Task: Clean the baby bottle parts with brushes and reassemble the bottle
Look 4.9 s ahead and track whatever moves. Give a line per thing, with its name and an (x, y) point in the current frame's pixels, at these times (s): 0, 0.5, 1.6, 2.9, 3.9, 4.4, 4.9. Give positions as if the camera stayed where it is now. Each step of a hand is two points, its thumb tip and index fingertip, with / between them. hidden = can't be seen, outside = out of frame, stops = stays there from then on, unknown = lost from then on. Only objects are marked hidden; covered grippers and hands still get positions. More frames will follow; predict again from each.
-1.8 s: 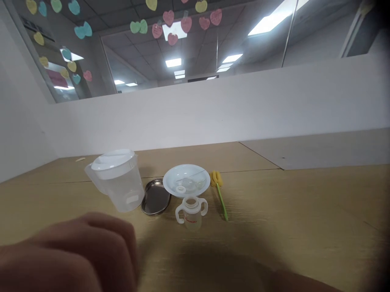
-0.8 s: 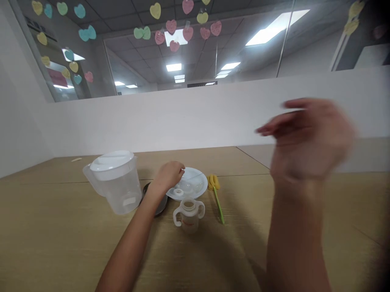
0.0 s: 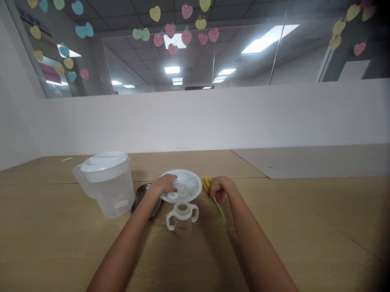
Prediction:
yellow sponge brush with green handle: (213, 196) (225, 160) (198, 169) (195, 165) (196, 173) (207, 165) (208, 165)
straw with disc and white weighted ball: hidden (184, 191) hidden hidden hidden (149, 184) (148, 203)
left hand: (175, 190)/(178, 180) (187, 190)/(186, 189) (181, 174)/(177, 175) (180, 161)/(177, 162) (175, 154)/(173, 159) (148, 180)/(149, 180) (158, 183)/(153, 184)
right hand: (210, 199)/(215, 200) (221, 159)/(221, 163) (201, 173)/(196, 172) (198, 168)/(192, 165) (201, 175)/(196, 178) (211, 169)/(206, 166) (213, 169)/(207, 165)

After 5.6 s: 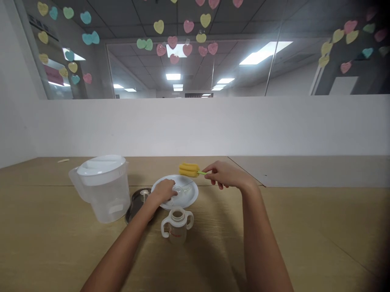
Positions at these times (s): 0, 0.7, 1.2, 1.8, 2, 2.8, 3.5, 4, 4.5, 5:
yellow sponge brush with green handle: (203, 173) (196, 168) (194, 168) (202, 163) (201, 165) (197, 167) (196, 167) (201, 167) (202, 170) (194, 170)
clear bottle cap: (176, 194) (172, 162) (175, 164) (147, 190) hidden hidden (140, 199) stops
translucent bottle nipple: (186, 193) (186, 193) (186, 193) (186, 193) (186, 193) (186, 193) (186, 193) (188, 192) (180, 174) (174, 165)
left hand: (176, 193)/(175, 185) (175, 162)/(172, 154) (176, 162)/(178, 164) (140, 195)/(146, 186) (140, 191)/(143, 187) unknown
right hand: (207, 176)/(201, 174) (199, 172)/(194, 171) (199, 171)/(193, 167) (205, 166)/(200, 166) (206, 168)/(199, 165) (201, 170)/(196, 167) (201, 171)/(195, 167) (205, 170)/(199, 167) (207, 172)/(201, 169) (196, 171)/(190, 168)

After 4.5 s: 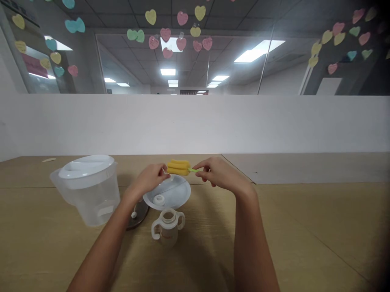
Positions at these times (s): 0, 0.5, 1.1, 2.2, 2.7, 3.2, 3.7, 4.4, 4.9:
yellow sponge brush with green handle: (193, 170) (184, 170) (189, 166) (195, 168) (186, 170) (190, 162) (206, 158) stops
translucent bottle nipple: (170, 175) (162, 167) hidden (141, 206) (141, 206) (141, 206) (141, 206) hidden hidden
white screw ring: (159, 200) (159, 200) (159, 200) (165, 178) (164, 164) (149, 161) (134, 181) (134, 203) (140, 209)
left hand: (169, 175)/(167, 175) (162, 164)/(159, 168) (131, 201)/(134, 197) (165, 183)/(164, 181) (168, 170)/(167, 157) (155, 166)/(155, 152) (132, 188)/(137, 177) (135, 207)/(137, 201) (138, 206)/(141, 196)
right hand: (198, 172)/(193, 169) (187, 172)/(181, 168) (193, 170)/(187, 165) (199, 171)/(194, 167) (190, 174)/(182, 171) (193, 168)/(187, 162) (208, 162)/(204, 158) stops

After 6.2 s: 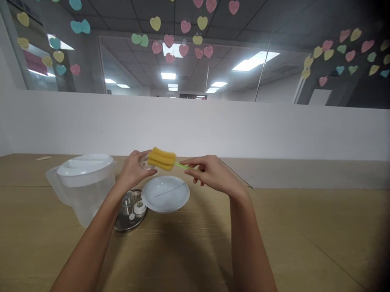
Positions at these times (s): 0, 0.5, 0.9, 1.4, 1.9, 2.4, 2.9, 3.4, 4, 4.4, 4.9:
yellow sponge brush with green handle: (180, 165) (179, 171) (174, 170) (172, 173) (179, 167) (180, 164) (179, 163) (238, 147) (214, 160) (203, 167) (198, 186)
baby bottle with white handles: (145, 165) (151, 165) (153, 169) (158, 171) (165, 171) (165, 171) (163, 171) (147, 171) (160, 173) (169, 189) (172, 224)
left hand: (156, 169)/(151, 151) (154, 169)/(163, 150) (156, 173)/(168, 157) (160, 174)/(167, 161) (172, 179)/(173, 158) (173, 179)/(170, 162) (173, 179)/(169, 163) (148, 174)/(151, 166) (168, 177)/(164, 164) (177, 183)/(176, 173) (182, 225)/(180, 207)
right hand: (187, 171)/(178, 164) (186, 174)/(180, 177) (180, 173)/(181, 179) (184, 176)/(179, 174) (185, 157)/(183, 161) (185, 150)/(186, 163) (182, 149)/(188, 163) (275, 130)/(264, 140) (224, 142)/(224, 154) (209, 159)/(207, 165) (208, 179)/(205, 181)

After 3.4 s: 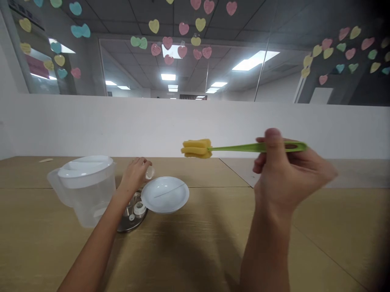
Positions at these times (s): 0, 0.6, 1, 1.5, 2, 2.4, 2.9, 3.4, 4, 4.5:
yellow sponge brush with green handle: (235, 148) (213, 161) (203, 167) (198, 186) (190, 195) stops
baby bottle with white handles: (146, 172) (160, 173) (169, 190) (171, 226) (168, 229) (166, 227) (165, 230) stops
left hand: (148, 175)/(150, 167) (167, 178)/(163, 165) (175, 184)/(175, 173) (181, 226)/(179, 208) (176, 240)/(170, 204) (171, 238)/(168, 206) (132, 204)/(135, 203) (132, 209)/(138, 205) (129, 213)/(136, 207) (125, 209)/(131, 196)
right hand: (270, 130)/(260, 140) (223, 143)/(223, 154) (208, 159)/(207, 165) (208, 179)/(205, 181) (198, 205)/(194, 198) (196, 208)/(193, 208) (195, 210)/(193, 211) stops

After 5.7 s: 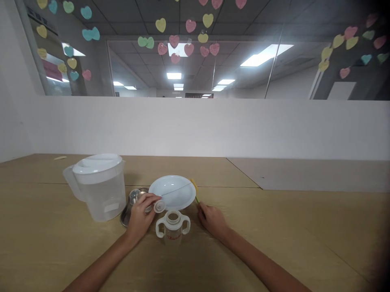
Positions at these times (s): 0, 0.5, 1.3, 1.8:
yellow sponge brush with green handle: (197, 195) (196, 195) (199, 205) (199, 205)
right hand: (201, 210)/(200, 212) (202, 211)/(200, 213) (193, 183)/(194, 184) (189, 179)/(187, 178)

